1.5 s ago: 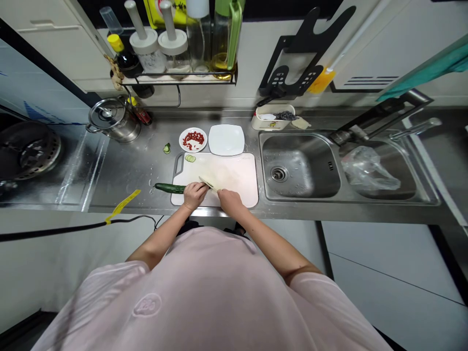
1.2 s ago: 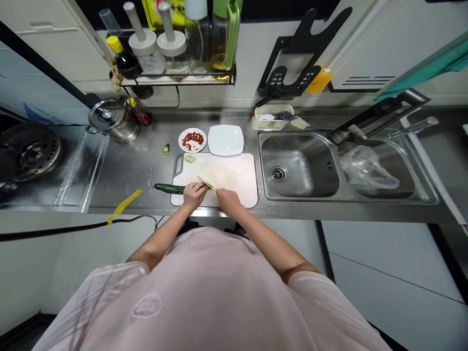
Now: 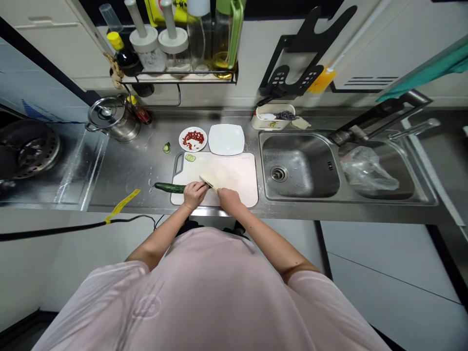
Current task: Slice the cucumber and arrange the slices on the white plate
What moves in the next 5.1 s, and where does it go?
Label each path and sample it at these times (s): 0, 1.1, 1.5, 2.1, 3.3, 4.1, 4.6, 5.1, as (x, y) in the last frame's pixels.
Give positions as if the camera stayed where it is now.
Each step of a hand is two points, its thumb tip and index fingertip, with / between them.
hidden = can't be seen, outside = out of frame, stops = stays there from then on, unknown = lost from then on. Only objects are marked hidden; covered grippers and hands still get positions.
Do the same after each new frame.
black-handled kitchen knife: (214, 188) (214, 188) (214, 187) (209, 183) (208, 182) (221, 192) (226, 191) (232, 189)
left hand: (207, 190)/(209, 187) (207, 189)/(208, 187) (207, 190)/(209, 187) (207, 189)/(208, 187) (206, 189)/(208, 185) (207, 187)/(208, 185) (207, 185)/(204, 180) (199, 174)/(199, 171)
right hand: (223, 195)/(220, 196) (223, 195)/(220, 195) (223, 193)/(218, 194) (216, 188)/(213, 188) (216, 188)/(213, 188) (230, 203)/(226, 201) (234, 198)/(232, 197) (238, 193)/(234, 185)

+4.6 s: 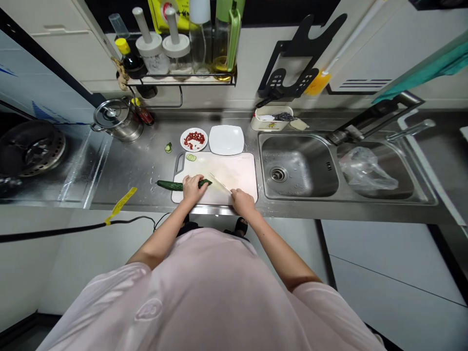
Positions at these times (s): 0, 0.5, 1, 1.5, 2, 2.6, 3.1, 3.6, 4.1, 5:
black-handled kitchen knife: (226, 189) (232, 187) (231, 191) (230, 191) (231, 188) (233, 188) (233, 186) (236, 186) (235, 186) (225, 189)
thin cucumber slice: hidden (222, 181) (218, 182) hidden hidden (198, 158) stops
left hand: (207, 183)/(205, 179) (200, 172)/(200, 169) (219, 185)/(219, 181) unknown
right hand: (234, 196)/(232, 195) (237, 191)/(234, 183) (235, 192)/(230, 184) (236, 192)/(233, 186) (238, 192)/(235, 185) (239, 191)/(237, 185) (240, 191)/(237, 184) (242, 191)/(240, 185) (242, 191)/(239, 185) (230, 194)/(230, 195)

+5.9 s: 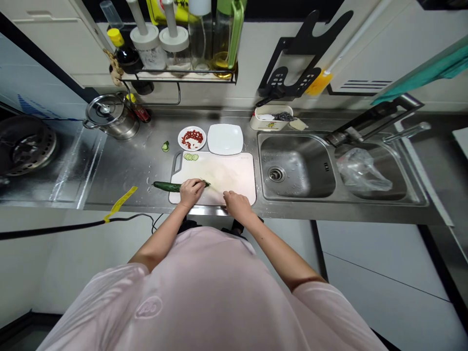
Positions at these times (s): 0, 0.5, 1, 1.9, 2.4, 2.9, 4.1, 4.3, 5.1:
black-handled kitchen knife: (219, 192) (219, 191) (219, 192) (217, 191) (216, 191) (214, 189) stops
right hand: (227, 199)/(227, 199) (230, 202)/(226, 200) (229, 202)/(226, 199) (226, 202)/(224, 201) (225, 199)/(222, 199) (224, 198)/(220, 198) (220, 194)/(217, 195) stops

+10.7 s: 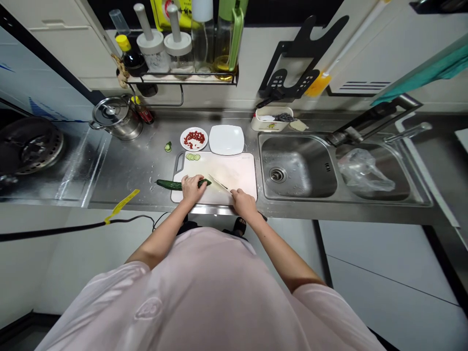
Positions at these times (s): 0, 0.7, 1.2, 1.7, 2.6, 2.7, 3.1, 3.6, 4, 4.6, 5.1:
black-handled kitchen knife: (226, 188) (230, 191) (228, 192) (229, 191) (232, 190) (232, 190) (235, 185) (232, 181) (231, 181) (230, 184) (222, 187)
thin cucumber slice: hidden (221, 184) (221, 183) (201, 164) (200, 157) stops
left hand: (206, 182)/(204, 179) (212, 179)/(213, 174) (220, 186)/(219, 184) (201, 163)/(200, 160) (200, 156)/(200, 156) (200, 156)/(200, 157) (200, 157)/(199, 155) (204, 181)/(201, 177) (203, 190)/(201, 183) (205, 189)/(203, 184) (205, 185)/(205, 181)
right hand: (234, 197)/(232, 194) (236, 193)/(230, 184) (232, 193)/(227, 186) (236, 193)/(232, 186) (239, 194)/(234, 186) (239, 194)/(235, 186) (241, 191)/(238, 184) (238, 188)/(236, 184) (237, 188)/(235, 185) (233, 191)/(232, 192) (227, 193)/(227, 193)

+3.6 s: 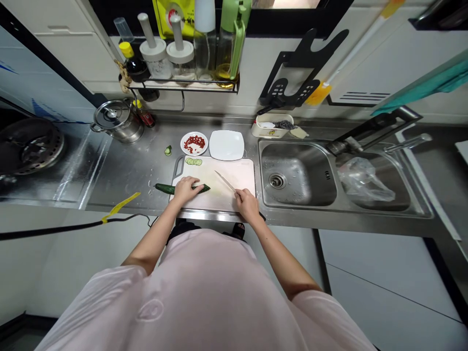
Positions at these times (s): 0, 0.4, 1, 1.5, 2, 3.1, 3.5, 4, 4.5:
black-handled kitchen knife: (231, 187) (230, 187) (229, 190) (221, 193) (216, 196) (214, 196) (213, 195) (212, 194) (209, 191)
left hand: (202, 186)/(200, 182) (201, 195)/(200, 188) (203, 194)/(202, 189) (204, 190)/(204, 186) (203, 190)/(204, 188) (204, 192)/(204, 192) stops
right hand: (237, 194)/(234, 190) (235, 195)/(233, 191) (231, 197)/(231, 198) (226, 200)/(225, 199) (225, 206)/(223, 203) (224, 206)/(221, 206) (221, 204)/(219, 204) (220, 203)/(218, 204) (216, 200)/(214, 200)

